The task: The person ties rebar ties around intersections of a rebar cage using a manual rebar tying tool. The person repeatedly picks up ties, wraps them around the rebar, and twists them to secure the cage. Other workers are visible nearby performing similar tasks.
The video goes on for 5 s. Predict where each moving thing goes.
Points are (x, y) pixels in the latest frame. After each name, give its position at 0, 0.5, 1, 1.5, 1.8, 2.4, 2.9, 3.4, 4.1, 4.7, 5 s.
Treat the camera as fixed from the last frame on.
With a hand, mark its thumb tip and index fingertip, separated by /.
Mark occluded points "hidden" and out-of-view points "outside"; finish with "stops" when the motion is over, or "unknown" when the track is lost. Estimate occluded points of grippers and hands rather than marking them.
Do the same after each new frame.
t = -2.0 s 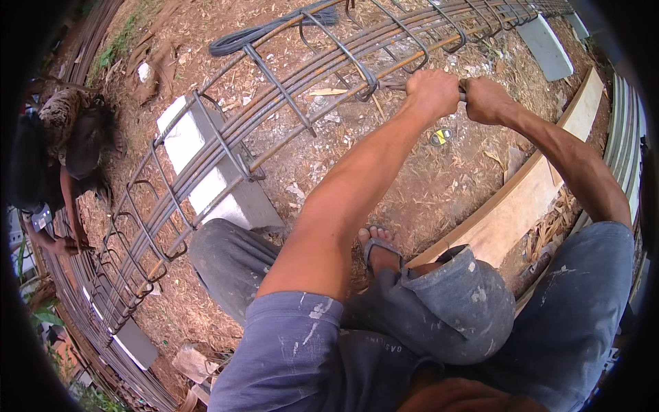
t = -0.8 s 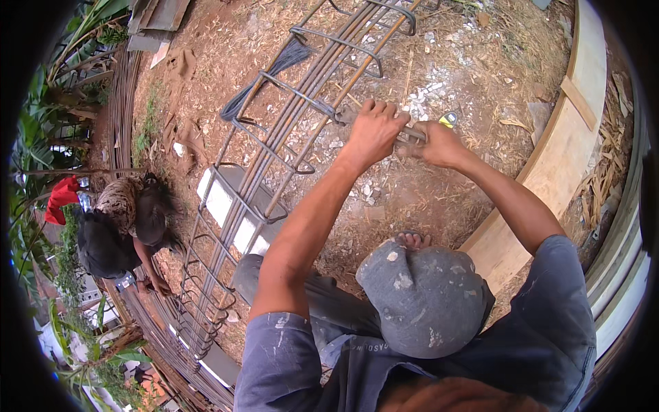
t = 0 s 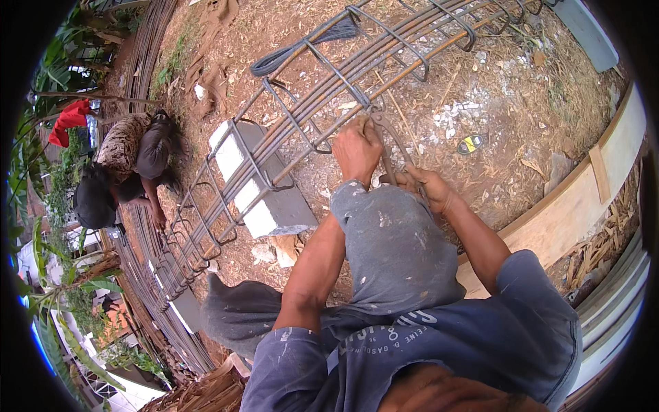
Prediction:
long-handled metal tying pliers: (391, 152) (441, 150) (478, 149) (472, 155) stops
left hand: (369, 126)/(367, 118) (364, 126)/(363, 134) (367, 148)/(368, 153) (493, 72)/(486, 83) (472, 78)/(474, 87) (436, 72)/(421, 56) (430, 74)/(417, 56) (422, 76)/(422, 60) (407, 83)/(406, 67) (391, 68)/(391, 67) (405, 67)/(396, 65)
right hand: (404, 163)/(386, 173) (408, 168)/(397, 158) (485, 184)/(478, 183) (498, 93)/(495, 89) (481, 108)/(475, 105) (458, 105)/(453, 98) (420, 71)/(413, 64) (426, 66)/(420, 75) (406, 79)/(417, 77) (411, 81)/(417, 74) (415, 77)/(417, 75)

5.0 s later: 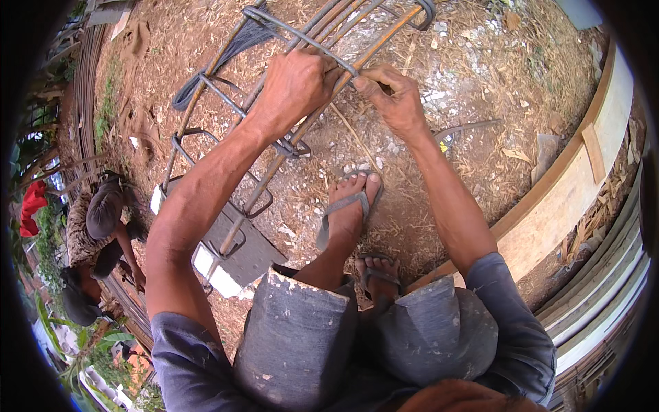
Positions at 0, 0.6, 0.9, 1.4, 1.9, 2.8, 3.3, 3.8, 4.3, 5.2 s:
long-handled metal tying pliers: (453, 132) (453, 132) (453, 132) (453, 132) (453, 132) (453, 152) (479, 168) (404, 59) (382, 51) (421, 92)
left hand: (338, 73)/(325, 72) (330, 87)/(330, 83) (351, 69)/(350, 64) (360, 81)/(355, 66) (361, 73)/(353, 66) (381, 83)/(354, 79) (384, 79)/(352, 71) (383, 78)/(359, 69) (381, 78)/(361, 70) (377, 79)/(356, 61)
right hand: (353, 86)/(356, 79) (357, 79)/(365, 84) (358, 80)/(365, 84) (371, 87)/(374, 87) (380, 88)/(383, 94) (464, 171)/(447, 123) (478, 163)/(470, 155) (463, 59)/(407, 33) (435, 34)/(392, 38) (439, 108)/(464, 115)

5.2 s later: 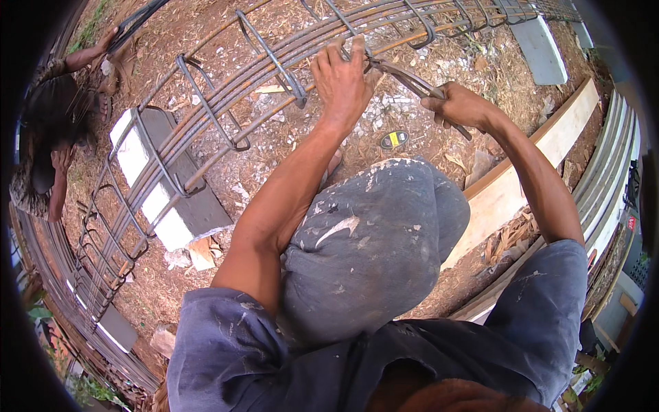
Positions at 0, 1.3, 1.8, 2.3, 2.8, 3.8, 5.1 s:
long-handled metal tying pliers: (414, 85) (459, 77) (455, 123) (448, 163) (441, 195) (507, 213) (537, 100)
left hand: (378, 70)/(369, 52) (448, 79)/(439, 65) (289, 225)/(284, 219) (221, 332)/(224, 332) (228, 132)/(223, 116) (314, 75)/(332, 55) (389, 269)/(375, 282)
right hand: (418, 102)/(432, 113) (462, 86)/(460, 80) (453, 181)/(446, 179) (454, 175)/(448, 172) (432, 205)/(430, 191) (517, 231)/(516, 228) (516, 100)/(515, 99)

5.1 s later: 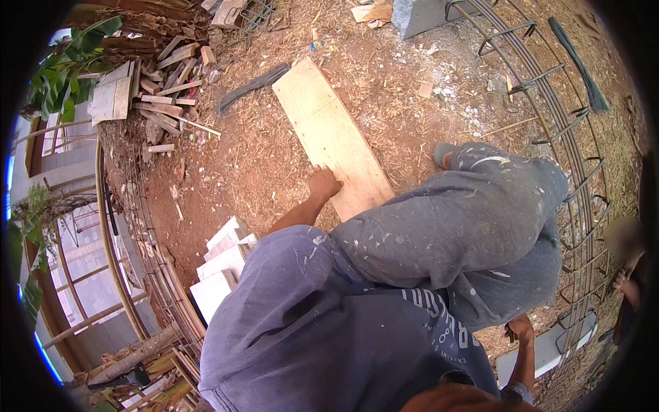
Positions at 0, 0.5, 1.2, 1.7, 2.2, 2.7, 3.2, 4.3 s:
long-handled metal tying pliers: (511, 332) (516, 294) (518, 241) (515, 243) stops
folded bundle of dark tie wire: (252, 87) (252, 87) (239, 82) outside outside outside (479, 27) (470, 134)
left hand: (339, 184)/(323, 172) (279, 94)/(279, 92) (256, 73)/(248, 70) (125, 1)/(127, 1) outside outside (465, 31)/(456, 27) (459, 135)/(460, 128)
right hand: (502, 316)/(501, 317) (515, 266)/(519, 265) (509, 257)/(522, 249) (498, 253)/(505, 251) (480, 112)/(478, 116) (493, 227)/(495, 232) (366, 340)/(363, 340) (476, 153)/(464, 145)

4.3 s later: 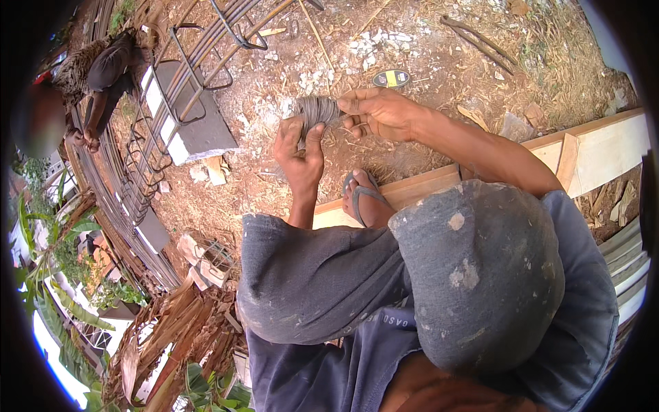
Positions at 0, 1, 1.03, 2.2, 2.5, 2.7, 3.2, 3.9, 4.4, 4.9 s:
folded bundle of dark tie wire: (315, 111) (311, 117) (311, 118) (289, 110) (290, 109) (315, 105) (369, 114) stops
thin strand of tie wire: hidden hidden hidden (327, 116) (328, 106) (346, 98) (334, 88) (228, 24) hidden hidden
left hand: (319, 124)/(310, 121) (306, 128)/(297, 126) (307, 128)/(297, 126) (293, 119)/(287, 123) (294, 120)/(284, 119) (317, 118)/(309, 112) (363, 91)/(353, 80) (83, 43)/(104, 4) (102, 106)/(101, 86) (119, 98)/(119, 87)
right hand: (339, 102)/(335, 108) (352, 96)/(346, 108) (352, 96)/(346, 108) (332, 115)/(330, 117) (343, 98)/(335, 103) (360, 82)/(353, 90) unknown

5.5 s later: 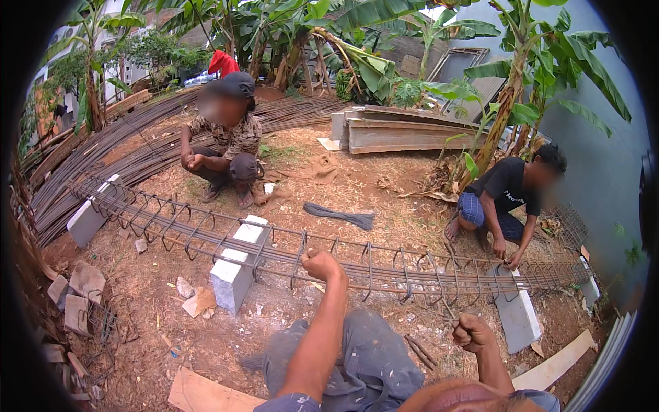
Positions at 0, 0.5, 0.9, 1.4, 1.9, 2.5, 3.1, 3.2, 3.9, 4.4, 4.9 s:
left hand: (310, 251)/(316, 249) (302, 244)/(313, 245) (292, 248)/(300, 245) (339, 239)/(338, 249) (407, 339)/(397, 342) (344, 231)/(350, 227) (303, 234)/(301, 229) (306, 227)/(305, 221) (306, 222)/(308, 219) (268, 228)/(263, 216) (262, 231)/(235, 219)
right hand: (454, 324)/(447, 334) (439, 346)/(435, 355) (429, 355)/(424, 357) (443, 347)/(443, 346) (552, 287)/(554, 277) (385, 341)/(377, 323) (367, 340)/(361, 327) (368, 339)/(362, 328) (409, 323)/(413, 329) (430, 325)/(430, 334) (426, 322)/(428, 330)

